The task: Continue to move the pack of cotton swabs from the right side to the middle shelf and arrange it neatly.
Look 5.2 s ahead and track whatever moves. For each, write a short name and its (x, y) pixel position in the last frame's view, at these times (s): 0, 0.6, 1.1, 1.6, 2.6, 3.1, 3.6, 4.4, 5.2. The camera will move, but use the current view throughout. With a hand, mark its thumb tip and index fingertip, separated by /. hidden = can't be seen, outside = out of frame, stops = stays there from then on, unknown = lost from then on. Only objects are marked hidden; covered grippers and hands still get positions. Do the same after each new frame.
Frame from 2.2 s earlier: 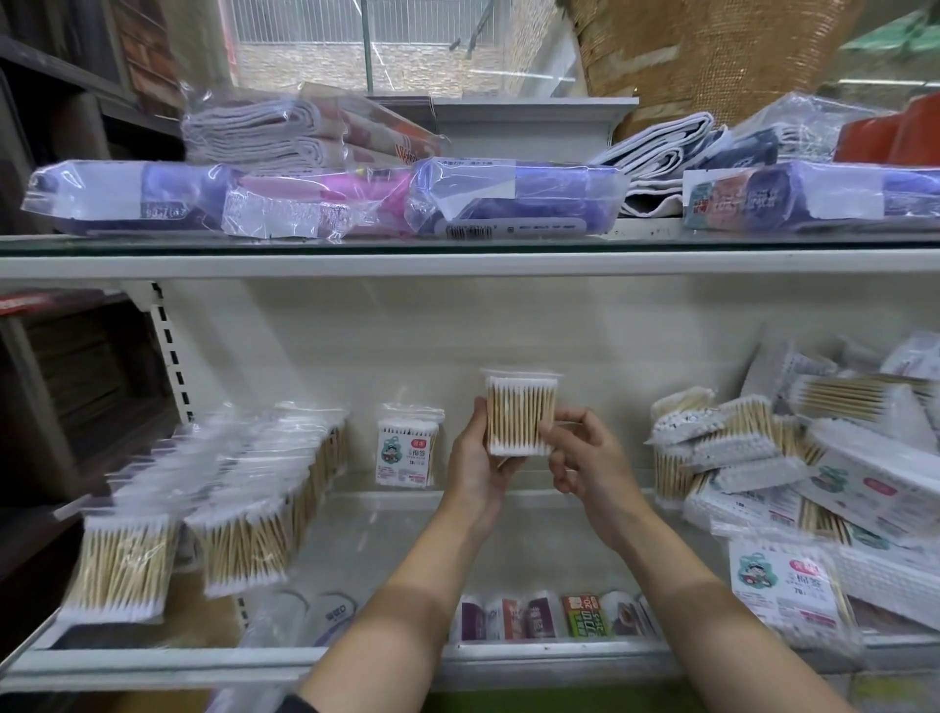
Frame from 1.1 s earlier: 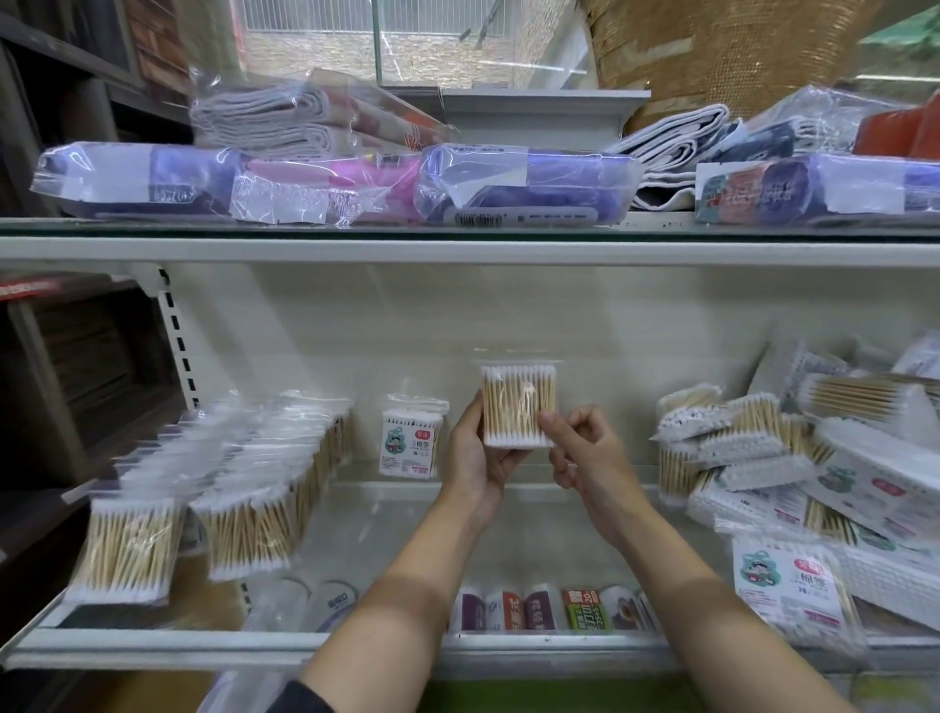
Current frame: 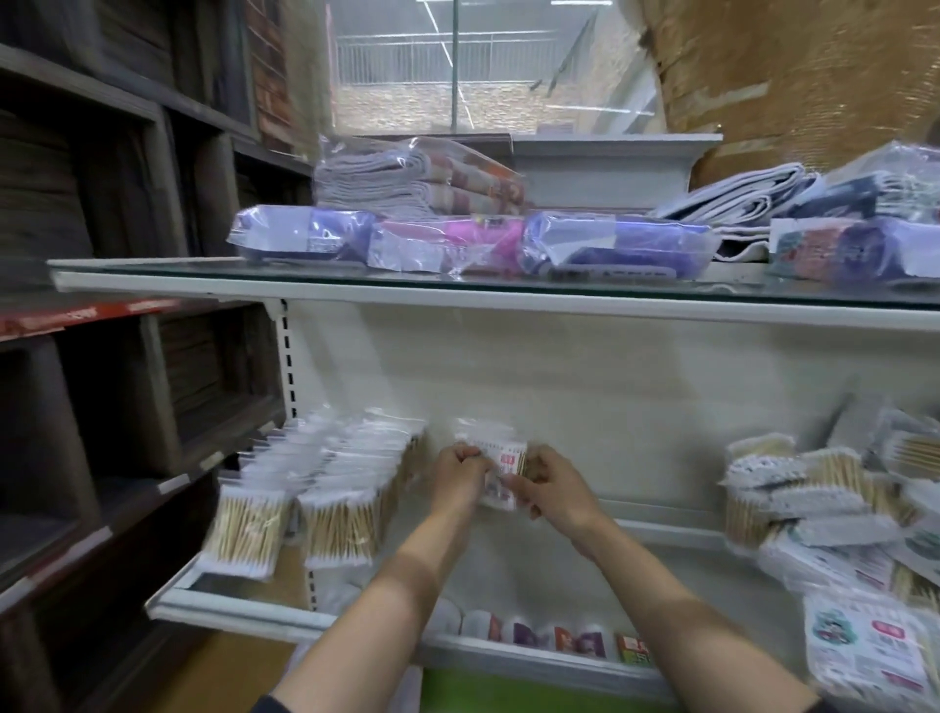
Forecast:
small pack of cotton swabs: (502, 473) (474, 451) (468, 466) stops
small pack of cotton swabs: (762, 460) (762, 460) (743, 462) (724, 464) (609, 446) (607, 435) (607, 435) (605, 432) (614, 417)
left hand: (492, 466)/(487, 460) (478, 465)/(476, 448) (688, 485)/(679, 474) (715, 470)/(706, 464) (577, 420)/(578, 434) (587, 427)/(593, 425) (588, 424)/(585, 425) (601, 437)/(595, 423) (599, 436)/(589, 423)
right hand: (502, 479)/(512, 471) (485, 475)/(497, 464) (687, 426)/(681, 415) (746, 439)/(736, 430) (592, 467)/(603, 447) (618, 442)/(615, 459) (628, 434)/(604, 456) (620, 442)/(608, 461) (653, 426)/(609, 438)

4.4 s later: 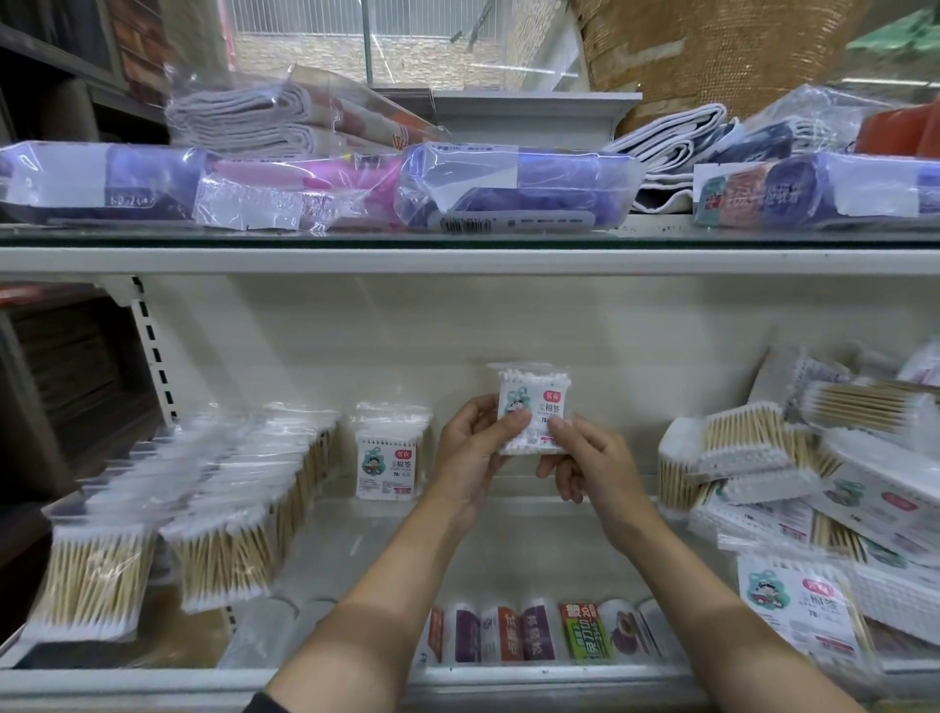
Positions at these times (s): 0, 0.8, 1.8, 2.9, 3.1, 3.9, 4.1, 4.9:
small pack of cotton swabs: (532, 409) (541, 392) (544, 401) (527, 403) (526, 418) (469, 452) (418, 466) (385, 481)
left hand: (528, 415)/(522, 400) (526, 414)/(516, 400) (506, 403)/(528, 410) (497, 409)/(516, 413) (523, 417)/(533, 412) (443, 445)/(420, 422) (388, 405)/(373, 378) (565, 444)/(569, 438)
right hand: (548, 418)/(536, 440) (581, 398)/(536, 414) (539, 427)/(553, 426) (548, 420)/(555, 431) (543, 423)/(551, 421) (468, 464)/(469, 463) (413, 464)/(428, 464) (606, 440)/(599, 428)

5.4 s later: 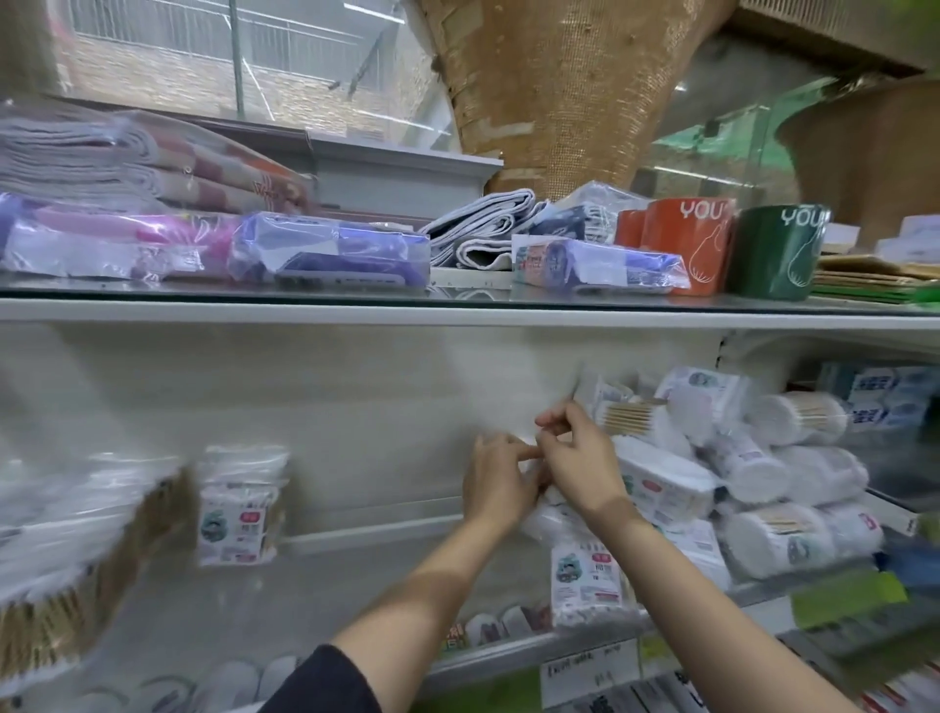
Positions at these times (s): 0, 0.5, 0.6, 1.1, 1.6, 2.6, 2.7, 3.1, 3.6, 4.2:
small pack of cotton swabs: (538, 468) (445, 452) (414, 448) (399, 448) (383, 466) (387, 461) stops
left hand: (538, 461)/(547, 451) (413, 439)/(427, 446) (379, 443)/(392, 450) (355, 438)/(372, 445) (362, 467)/(364, 444) (369, 455)/(373, 446) (370, 453)/(375, 449) (371, 458)/(372, 447) (371, 460)/(369, 449) (390, 468)/(382, 450)
right hand: (546, 435)/(537, 425) (478, 420)/(464, 402) (454, 426)/(452, 414) (419, 451)/(412, 459) (394, 485)/(395, 486) (415, 455)/(395, 473) (415, 455)/(394, 472) (415, 452)/(390, 465) (406, 462)/(394, 475) (397, 467)/(402, 464)

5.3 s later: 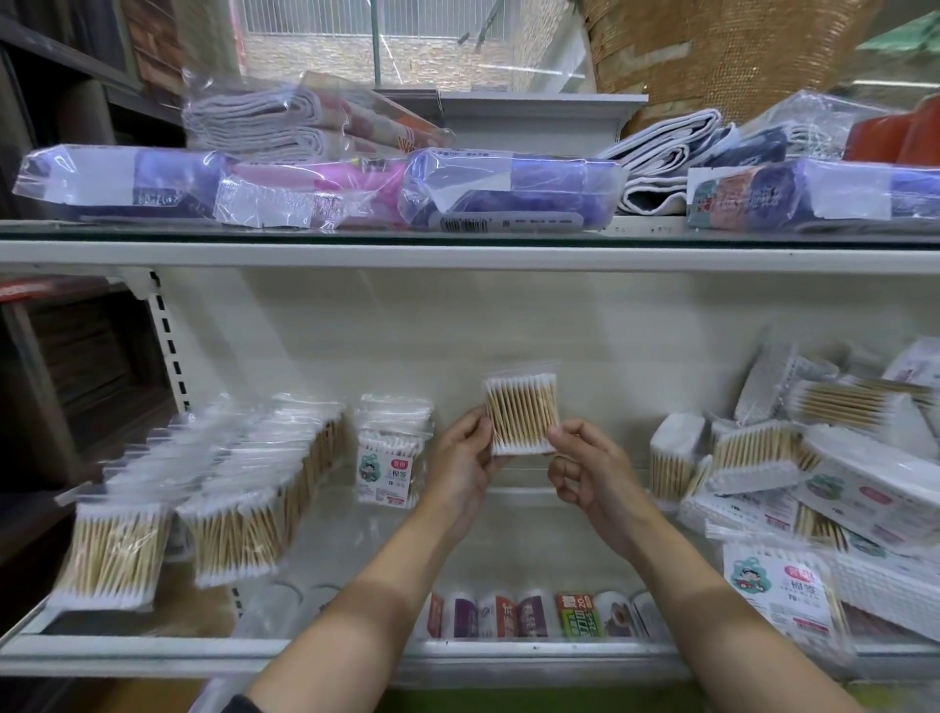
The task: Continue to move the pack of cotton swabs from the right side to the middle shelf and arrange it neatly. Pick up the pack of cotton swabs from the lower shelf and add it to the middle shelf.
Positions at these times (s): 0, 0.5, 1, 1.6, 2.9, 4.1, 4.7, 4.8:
small pack of cotton swabs: (521, 412) (525, 428) (540, 424) (450, 451) (248, 520) stops
left hand: (491, 420)/(514, 406) (514, 431)/(526, 415) (531, 430)/(533, 434) (446, 446)/(417, 465) (403, 466)/(409, 467) outside outside outside
right hand: (545, 435)/(550, 439) (546, 432)/(544, 439) (549, 453)/(531, 437) (488, 455)/(489, 461) (418, 499)/(431, 489) outside outside outside

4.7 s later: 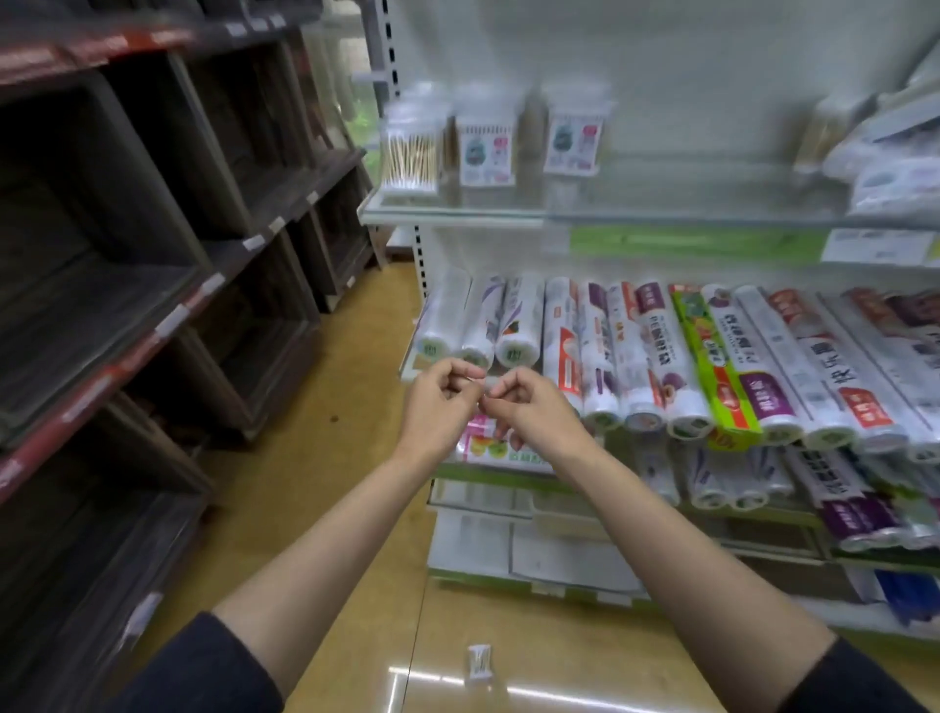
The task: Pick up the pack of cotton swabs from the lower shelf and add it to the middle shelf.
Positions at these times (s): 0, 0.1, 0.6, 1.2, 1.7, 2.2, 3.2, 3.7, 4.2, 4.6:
small pack of cotton swabs: (479, 663) (479, 663) (479, 663) (462, 673) (432, 600) (371, 380) (473, 93) (471, 145) (476, 160) (476, 160)
small pack of cotton swabs: (925, 98) (925, 98) (925, 98) (925, 98) (925, 98) (925, 98) (925, 98) (925, 98) (925, 98) (913, 83)
left hand: (473, 389)/(482, 380) (466, 433)/(474, 427) (470, 619)/(475, 622) (472, 652)/(480, 655) (462, 530)/(463, 536) (439, 331)/(440, 339) (432, 69)/(429, 56) (473, 66)/(479, 49) (660, 76)/(671, 62) (830, 71)/(849, 57)
right hand: (479, 401)/(494, 399) (469, 447)/(482, 445) (475, 628)/(479, 629) (475, 647)/(470, 649) (459, 554)/(461, 550) (431, 353)/(447, 340) (493, 114)/(504, 91) (481, 147)/(512, 103) (660, 109)/(681, 86) (874, 58)/(885, 31)

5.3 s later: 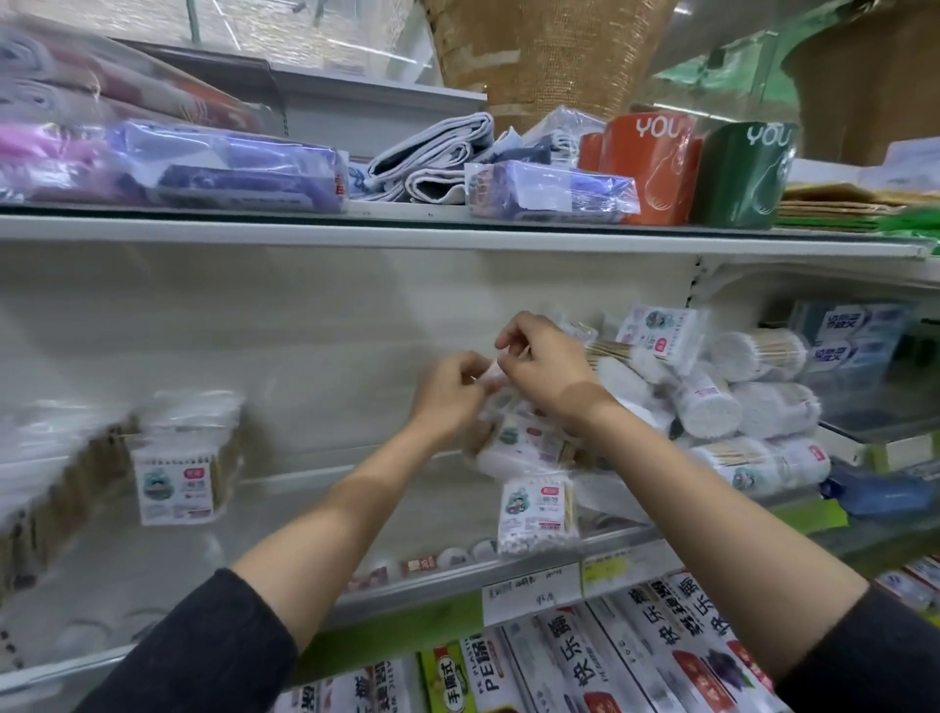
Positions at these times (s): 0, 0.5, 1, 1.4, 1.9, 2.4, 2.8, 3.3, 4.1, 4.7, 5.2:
small pack of cotton swabs: (496, 376) (342, 394) (346, 409) (333, 411) (348, 408) (334, 395) (337, 400) (340, 405) (333, 405) (335, 425) (335, 406)
left hand: (504, 379)/(500, 380) (332, 366)/(348, 377) (329, 383)/(345, 393) (325, 368)/(337, 391) (329, 401)/(321, 397) (341, 374)/(351, 392) (314, 381)/(346, 388) (321, 384)/(345, 395) (303, 389)/(339, 395) (338, 393)/(347, 395) (349, 370)/(327, 346)
right hand: (509, 354)/(496, 344) (352, 375)/(365, 383) (367, 392)/(378, 410) (355, 404)/(358, 417) (364, 397)/(359, 405) (363, 389)/(350, 406) (357, 402)/(375, 409) (361, 390)/(368, 431) (360, 402)/(357, 405) (360, 411)/(334, 408) (342, 382)/(334, 387)

